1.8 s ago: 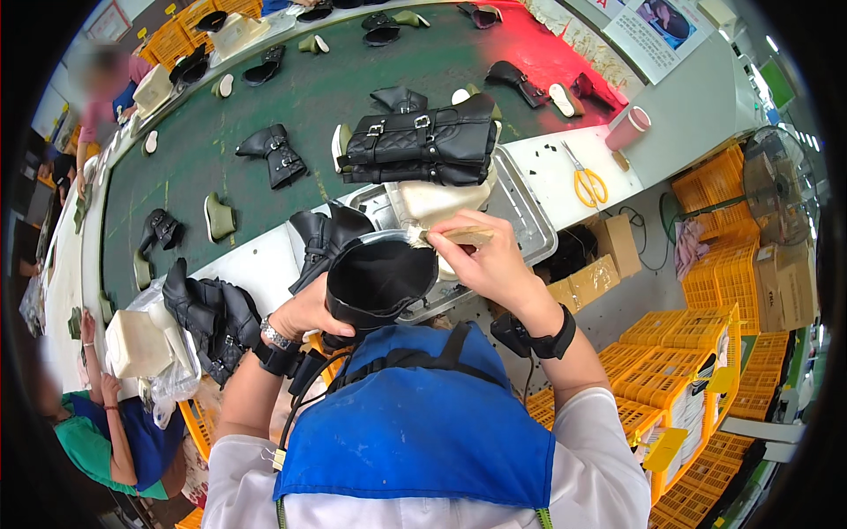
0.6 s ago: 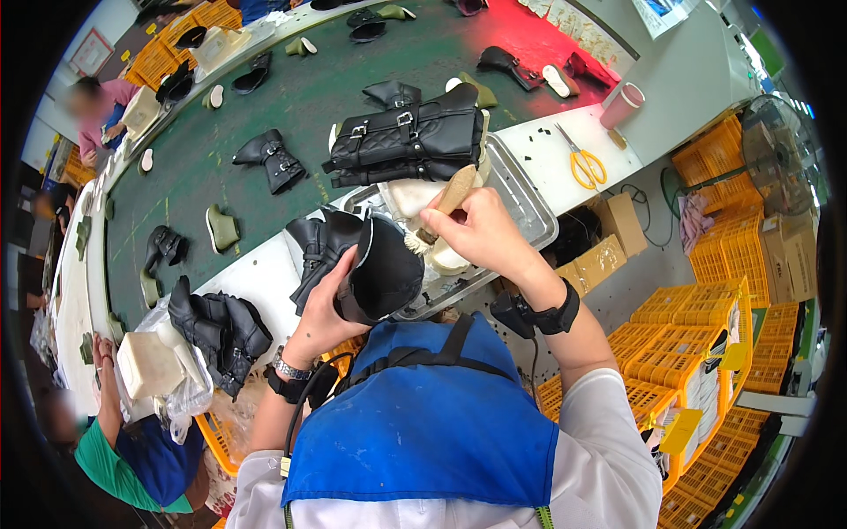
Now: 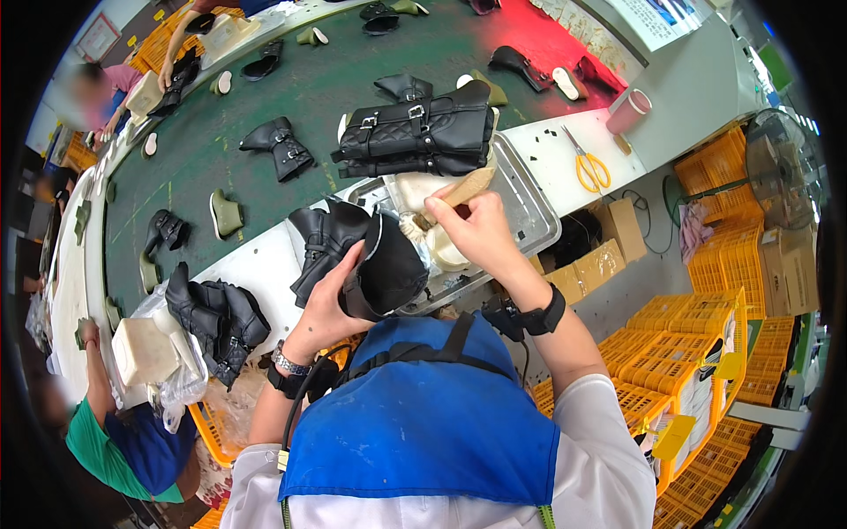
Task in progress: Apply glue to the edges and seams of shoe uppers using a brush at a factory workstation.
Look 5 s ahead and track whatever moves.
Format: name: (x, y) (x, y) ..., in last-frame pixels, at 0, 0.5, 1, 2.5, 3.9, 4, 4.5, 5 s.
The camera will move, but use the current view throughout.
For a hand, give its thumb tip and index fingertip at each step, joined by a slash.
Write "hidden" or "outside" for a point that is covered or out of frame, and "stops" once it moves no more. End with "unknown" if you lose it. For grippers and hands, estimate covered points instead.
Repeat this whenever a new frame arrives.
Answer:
wooden-handled glue brush: (450, 200) (443, 223) (439, 223) (415, 254) (440, 269) (450, 253) (371, 193) (375, 216)
black buckled boot upper: (384, 268) (357, 249) (345, 239) (321, 243) (299, 258) (303, 265) (351, 294) (345, 290)
left hand: (378, 318)/(359, 241) (365, 292)/(332, 227) (360, 277)/(320, 220) (329, 263)/(305, 230) (267, 285)/(276, 240) (267, 281)/(284, 242) (314, 289)/(346, 263) (324, 295)/(343, 271)
right hand: (430, 203)/(432, 203) (425, 225)/(425, 223) (419, 225)/(416, 224) (392, 259)/(395, 256) (436, 275)/(437, 274) (446, 258)/(445, 261) (353, 200)/(354, 197) (364, 228)/(378, 223)

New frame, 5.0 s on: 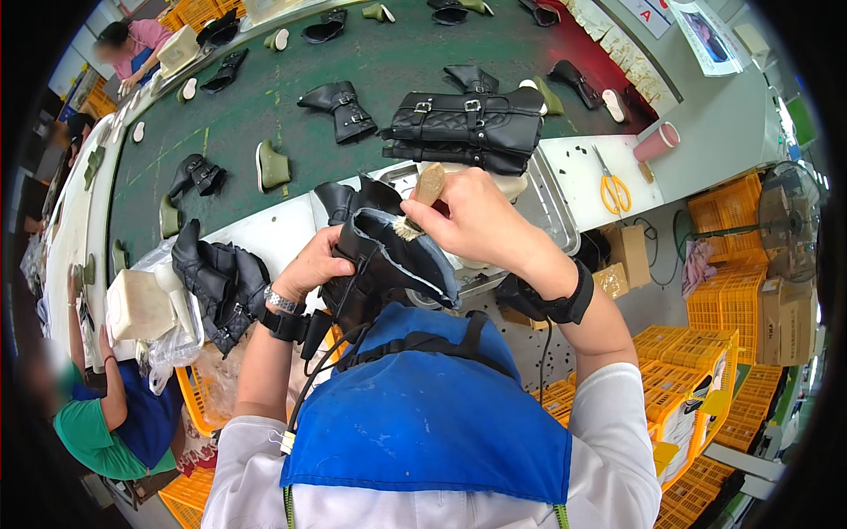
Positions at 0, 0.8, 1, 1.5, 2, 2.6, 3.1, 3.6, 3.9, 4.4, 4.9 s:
wooden-handled glue brush: (422, 198) (420, 202) (511, 188) (522, 226) (526, 215) (496, 210) (484, 213) (475, 212) (485, 215) (538, 234) (507, 236)
black buckled boot upper: (384, 267) (386, 275) (335, 243) (288, 208) (293, 229) stops
black buckled boot upper: (240, 312) (240, 312) (240, 312) (240, 312) (240, 312) (238, 317) (255, 324) (255, 306) (261, 284) (335, 250) (356, 245)
left hand: (353, 271)/(371, 250) (365, 286)/(376, 259) (295, 257)/(300, 231) (298, 239)/(275, 209) (283, 254)/(254, 231) (270, 316)/(252, 275) (274, 307)/(263, 290) (284, 319)/(242, 292) (288, 301)/(251, 259) (333, 311)/(340, 247) (342, 294)/(344, 233)
right hand: (410, 209)/(423, 206) (404, 215)/(406, 210) (492, 185)/(485, 184) (517, 221)/(509, 218) (520, 211)/(513, 208) (490, 205)/(482, 205) (477, 210)/(472, 207) (467, 208)/(461, 206) (477, 212)/(472, 209) (533, 227)/(524, 226) (497, 232)/(500, 234)

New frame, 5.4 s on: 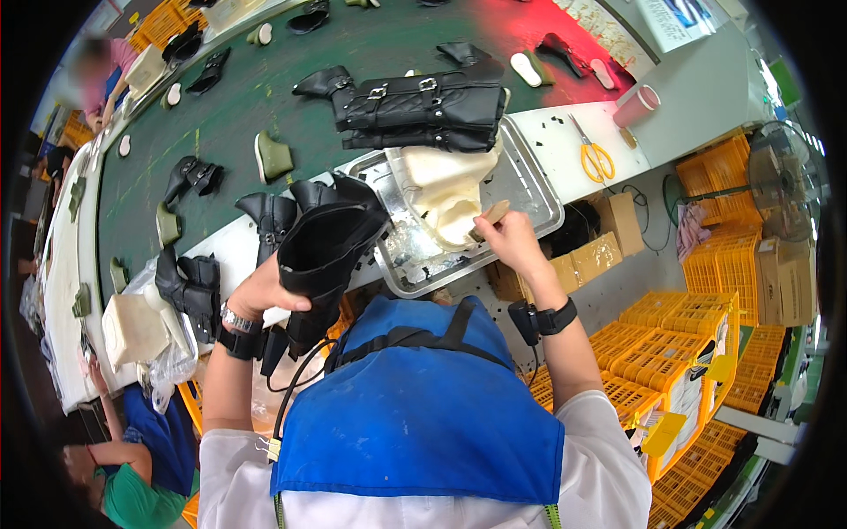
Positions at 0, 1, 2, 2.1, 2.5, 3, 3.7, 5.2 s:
wooden-handled glue brush: (490, 218) (498, 199) (490, 201) (489, 209) (494, 222) (457, 203) (421, 188) (402, 171)
black buckled boot upper: (326, 258) (295, 320) (334, 302) (330, 286) (336, 278) (357, 277) (367, 264) (351, 229)
left hand: (308, 308)/(327, 242) (304, 349)/(290, 302) (343, 343)/(325, 289) (332, 330)/(333, 276) (313, 313)/(350, 270) (330, 315)/(371, 274) (352, 328)/(366, 244) (356, 271)/(323, 209)
right hand: (477, 220)/(486, 225) (485, 200)/(488, 202) (480, 204)/(482, 204) (479, 207)/(481, 207) (481, 221)/(486, 222) (444, 198)/(437, 192) (407, 190)/(410, 190) (383, 174)/(386, 172)

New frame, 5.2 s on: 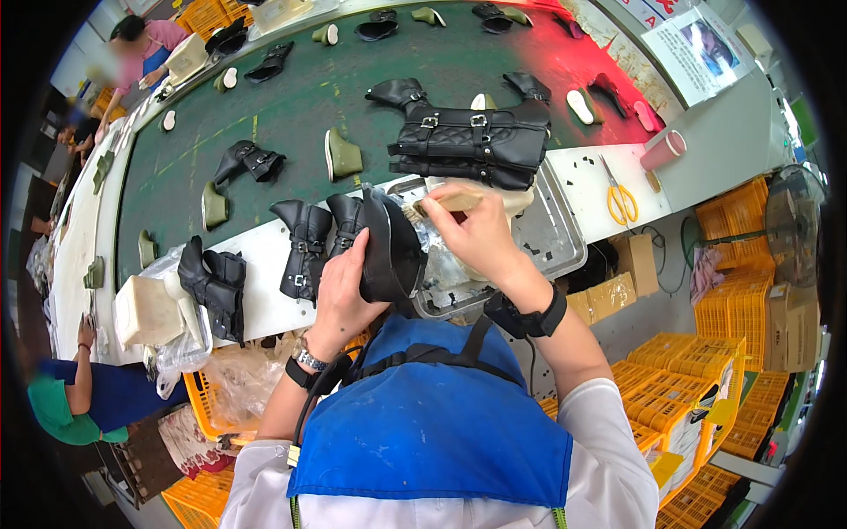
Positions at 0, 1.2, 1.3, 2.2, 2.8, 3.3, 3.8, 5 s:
wooden-handled glue brush: (446, 204) (437, 249) (437, 249) (497, 188) (362, 217) (384, 241) (379, 228) (482, 218)
black buckled boot upper: (388, 251) (364, 235) (365, 235) (357, 254) (369, 303) (370, 301) (369, 303) (367, 290)
left hand: (388, 292)/(365, 230) (350, 269)/(345, 222) (351, 270)/(345, 221) (332, 285)/(334, 232) (320, 302)/(370, 277) (327, 292)/(374, 270) (328, 292)/(376, 274) (336, 348)/(350, 274)
right hand: (428, 205)/(430, 202) (417, 260)/(419, 257) (417, 259)/(419, 256) (484, 183)/(476, 185) (341, 232)/(346, 232) (371, 252)/(379, 246) (369, 246)/(380, 238) (471, 211)/(465, 217)

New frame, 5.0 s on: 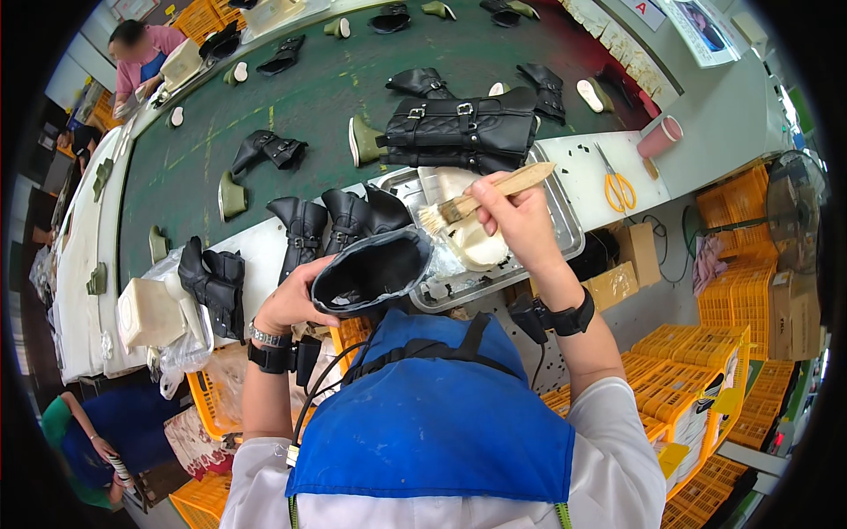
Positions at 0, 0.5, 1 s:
black buckled boot upper: (372, 274) (291, 251) (248, 264)
left hand: (342, 332)/(354, 259) (236, 261)/(298, 225) (242, 273)/(239, 242)

